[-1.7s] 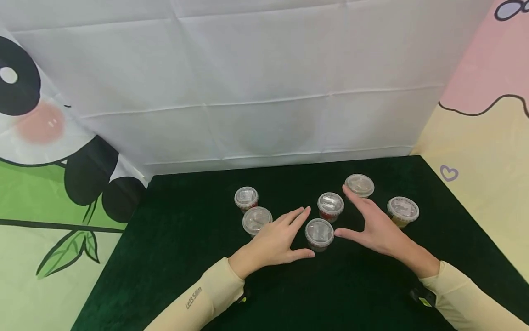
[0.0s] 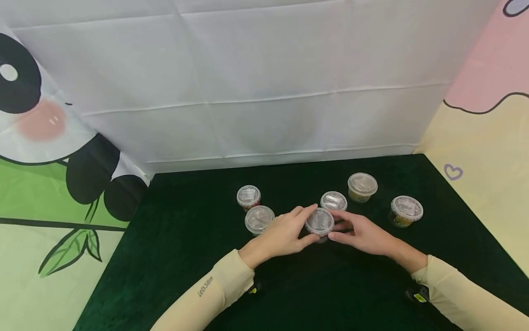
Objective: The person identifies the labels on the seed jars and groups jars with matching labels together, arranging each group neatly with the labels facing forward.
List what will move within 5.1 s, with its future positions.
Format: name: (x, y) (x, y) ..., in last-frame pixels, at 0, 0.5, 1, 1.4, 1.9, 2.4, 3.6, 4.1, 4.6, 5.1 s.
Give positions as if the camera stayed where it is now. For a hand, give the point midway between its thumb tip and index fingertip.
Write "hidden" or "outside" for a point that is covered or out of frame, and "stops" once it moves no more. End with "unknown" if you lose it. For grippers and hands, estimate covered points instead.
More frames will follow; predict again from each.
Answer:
small seed jar with red label: (320, 225) (308, 200) (297, 194) (292, 195) (294, 193) (290, 192) (283, 196) (278, 192) (272, 190) (258, 190)
left hand: (310, 219) (295, 191) (283, 182) (279, 184) (279, 183) (274, 183) (267, 184) (265, 183) (259, 183) (244, 182)
right hand: (320, 222) (311, 197) (301, 188) (296, 187) (295, 186) (292, 186) (286, 184) (282, 184) (276, 183) (263, 184)

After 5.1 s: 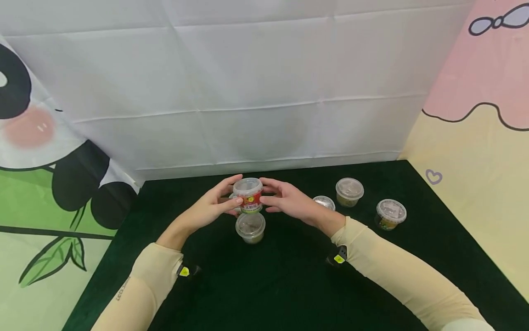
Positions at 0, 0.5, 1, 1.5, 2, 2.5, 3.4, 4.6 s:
small seed jar with red label: (249, 195) (237, 197) (213, 189) (204, 196) stops
left hand: (234, 187) (223, 188) (202, 184) (194, 192) (192, 195) (195, 195) (198, 189) (229, 196)
right hand: (253, 188) (238, 189) (215, 185) (209, 190) (207, 191) (209, 193) (208, 188) (243, 191)

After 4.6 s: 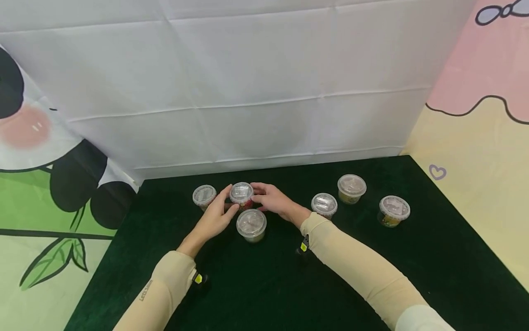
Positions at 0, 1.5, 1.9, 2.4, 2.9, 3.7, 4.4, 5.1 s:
small seed jar with red label: (242, 196) (282, 197) (281, 198) (271, 193) (261, 187) (246, 184) (242, 190) (236, 195)
left hand: (229, 194) (263, 187) (262, 186) (253, 183) (243, 177) (230, 178) (228, 185) (223, 191)
right hand: (244, 189) (287, 187) (285, 187) (276, 182) (265, 176) (246, 177) (243, 182) (237, 189)

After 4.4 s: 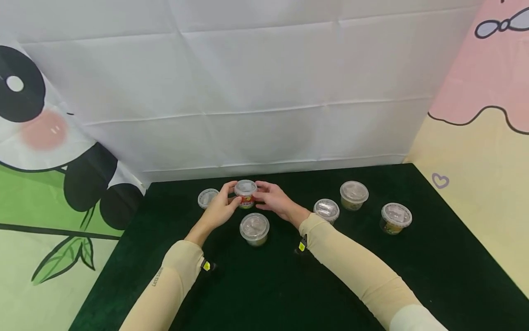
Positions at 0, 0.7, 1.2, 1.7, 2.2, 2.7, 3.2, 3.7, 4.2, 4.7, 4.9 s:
left hand: (232, 189) (227, 195) (227, 195) (227, 195) (227, 194) (232, 206) (240, 221) (241, 225) stops
right hand: (247, 187) (241, 193) (240, 193) (241, 195) (245, 195) (256, 203) (258, 215) (259, 221) stops

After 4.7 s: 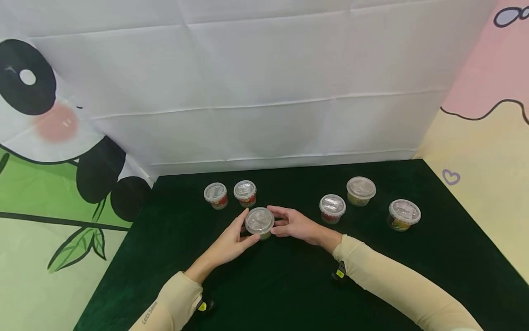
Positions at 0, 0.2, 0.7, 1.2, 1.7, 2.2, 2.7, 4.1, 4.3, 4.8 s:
seed jar with yellow label: (260, 223) (260, 223) (260, 223) (269, 213) (280, 199) (284, 203) stops
left hand: (246, 221) (248, 221) (247, 220) (253, 207) (262, 188) (270, 192) stops
right hand: (262, 217) (263, 217) (262, 216) (273, 206) (287, 193) (288, 193) (286, 194) (287, 198) stops

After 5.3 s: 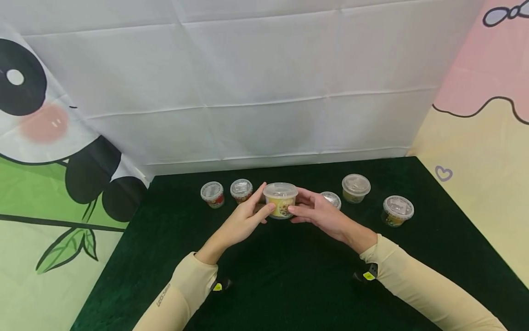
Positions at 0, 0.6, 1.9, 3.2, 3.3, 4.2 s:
seed jar with yellow label: (281, 200) (278, 198) (276, 199) (270, 202) (269, 202) (242, 213)
left hand: (262, 193) (258, 190) (255, 190) (250, 194) (249, 194) (222, 206)
right hand: (282, 196) (283, 193) (282, 192) (277, 195) (276, 196) (252, 206)

